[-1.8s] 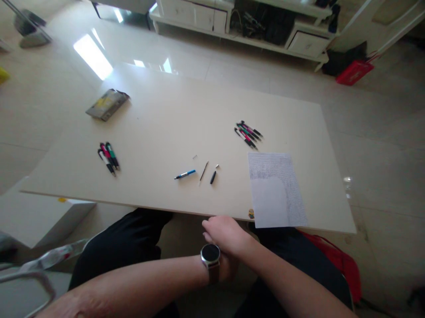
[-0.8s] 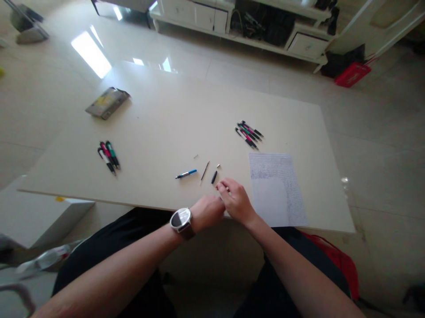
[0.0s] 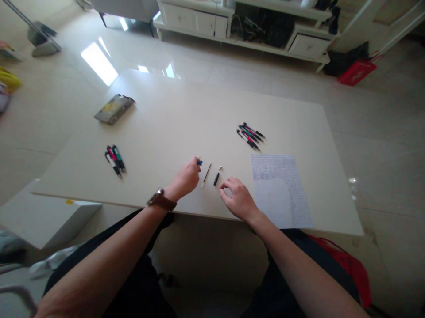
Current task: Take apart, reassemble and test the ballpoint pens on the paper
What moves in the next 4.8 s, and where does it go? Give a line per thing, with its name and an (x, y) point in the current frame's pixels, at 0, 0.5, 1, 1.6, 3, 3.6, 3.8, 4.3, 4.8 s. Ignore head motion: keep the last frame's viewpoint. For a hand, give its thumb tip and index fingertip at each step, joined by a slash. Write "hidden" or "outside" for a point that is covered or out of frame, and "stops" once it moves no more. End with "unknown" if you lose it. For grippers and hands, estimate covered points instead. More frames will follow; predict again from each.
blue ballpoint pen (barrel): (199, 163) (203, 177) (214, 173) (219, 177) (214, 180) (196, 160) (211, 159) (230, 166) (222, 173)
thin ink refill: (207, 174) (208, 172) (222, 164) (244, 168) (225, 175) (203, 156) (216, 149) (238, 157) (236, 168)
small pen spring: (198, 159) (198, 159) (198, 159) (198, 159) (198, 159) (215, 163) (221, 164) (241, 169) (247, 165)
left hand: (197, 168)/(201, 168) (204, 180)/(203, 181) (216, 176)/(215, 179) (223, 182)/(222, 182) (221, 181)/(220, 177) (202, 160)/(199, 160) (220, 160)/(217, 163) (242, 167)/(239, 169) (232, 172)/(231, 177)
right hand: (222, 190)/(220, 194) (219, 193)/(219, 197) (224, 183)/(224, 182) (242, 166)/(245, 165) (218, 181)/(222, 172) (231, 181)/(233, 177) (237, 177)/(237, 174) (243, 169)/(244, 169) (248, 165)/(250, 165)

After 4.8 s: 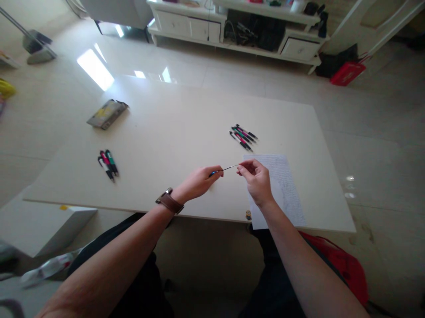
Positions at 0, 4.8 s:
blue ballpoint pen (barrel): (212, 174) (188, 163)
thin ink refill: (227, 169) (197, 156)
left hand: (222, 173)/(223, 178) (191, 168)/(195, 168)
right hand: (238, 166)/(240, 166) (232, 144)/(237, 135)

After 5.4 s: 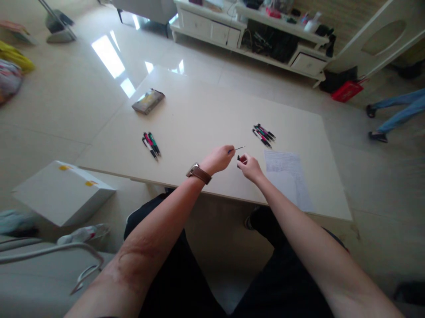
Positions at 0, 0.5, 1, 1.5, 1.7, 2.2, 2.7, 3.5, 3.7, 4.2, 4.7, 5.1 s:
blue ballpoint pen (barrel): (230, 151) (240, 155) (237, 156) (233, 155) (235, 155) (235, 158) (235, 157) (235, 160) (238, 159) (236, 152) stops
thin ink refill: (238, 148) (250, 152) (248, 154) (244, 153) (243, 153) hidden hidden hidden hidden hidden hidden hidden
black pen grip section: (240, 159) (271, 146) (270, 146) (263, 145) (258, 145) (248, 153) (247, 154) (246, 156) (247, 156) (245, 148) (240, 148) (240, 148)
silver pen tip cone: (240, 159) (240, 159) (240, 159) (240, 159) (240, 159) (240, 159) (240, 159) (240, 159) (240, 159) (240, 159) (241, 160) (247, 148)
left hand: (235, 152)/(235, 158) (248, 155)/(246, 162) (246, 156)/(244, 162) (242, 155)/(241, 162) (244, 155)/(241, 161) (242, 159)/(239, 155) (241, 163)/(238, 156) (240, 163)/(238, 157) (244, 162)/(242, 158) (240, 153)/(237, 155) (236, 152)/(234, 152) (235, 151)/(233, 156)
right hand: (237, 159)/(242, 161) (267, 147)/(273, 143) (266, 146)/(271, 143) (260, 145)/(265, 142) (253, 147)/(259, 144) (244, 157)/(246, 155) (243, 158)/(243, 157) (243, 158)/(242, 159) (245, 150)/(247, 164) (244, 163)/(240, 157) (241, 161)/(239, 161) (248, 146)/(249, 146)

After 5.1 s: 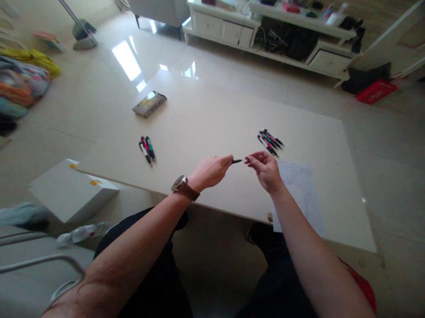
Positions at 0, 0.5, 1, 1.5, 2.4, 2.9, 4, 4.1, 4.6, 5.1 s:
blue ballpoint pen (barrel): (232, 162) (235, 165) (233, 165) (234, 167) (234, 167) (234, 168) (268, 163) (283, 164) (331, 183) (331, 184)
scribbled sheet of paper: (297, 197) (297, 197) (297, 197) (297, 197) (297, 197) (297, 197) (297, 197) (297, 197) (290, 200) (270, 199)
left hand: (233, 162)/(231, 166) (235, 165)/(232, 169) (232, 167)/(231, 167) (235, 169)/(235, 166) (236, 169)/(236, 166) (236, 170)/(235, 169) (256, 168)/(254, 162) (261, 176)/(259, 173) (279, 224)/(287, 214) (275, 228)/(282, 211)
right hand: (248, 157)/(250, 157) (243, 165)/(246, 163) (242, 166)/(245, 165) (246, 160)/(244, 167) (246, 161)/(245, 173) (244, 162)/(246, 175) (262, 160)/(262, 162) (288, 153)/(279, 161) (354, 173)/(333, 190) (355, 172)/(338, 190)

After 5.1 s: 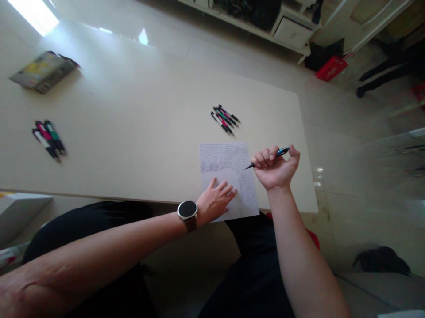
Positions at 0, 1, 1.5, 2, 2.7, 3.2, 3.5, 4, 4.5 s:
blue ballpoint pen (barrel): (272, 156) (258, 156) (259, 155) (250, 159) (232, 175) (232, 175) (244, 161) (241, 162) (239, 164)
left hand: (230, 209)/(237, 192) (225, 205)/(230, 196) (224, 205)/(230, 196) (222, 205)/(228, 197) (223, 206)/(228, 199) (223, 205)/(228, 199) (223, 205)/(228, 199) (230, 207)/(235, 194) (230, 209)/(235, 194)
right hand: (292, 140)/(279, 162) (276, 142)/(267, 161) (278, 141)/(264, 161) (248, 144)/(239, 155) (218, 176)/(222, 177) (218, 175)/(222, 177) (230, 154)/(230, 160) (237, 155)/(240, 171) (232, 170)/(238, 156)

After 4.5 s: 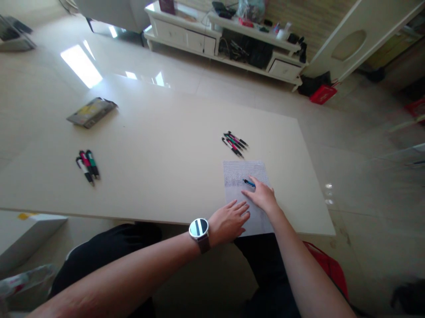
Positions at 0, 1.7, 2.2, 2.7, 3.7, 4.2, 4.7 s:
blue ballpoint pen (barrel): (250, 184) (224, 147) stops
green ballpoint pen: (93, 163) (93, 163) (89, 159) (113, 146) (209, 176) (211, 174) (205, 177)
left hand: (246, 231)/(249, 215) (195, 233)/(204, 225) unknown
right hand: (243, 190)/(249, 176) (132, 164)/(141, 164) (90, 173)/(103, 168) (119, 154)/(130, 157) (213, 176)/(216, 181) (220, 168)/(221, 179) (210, 177)/(214, 174)

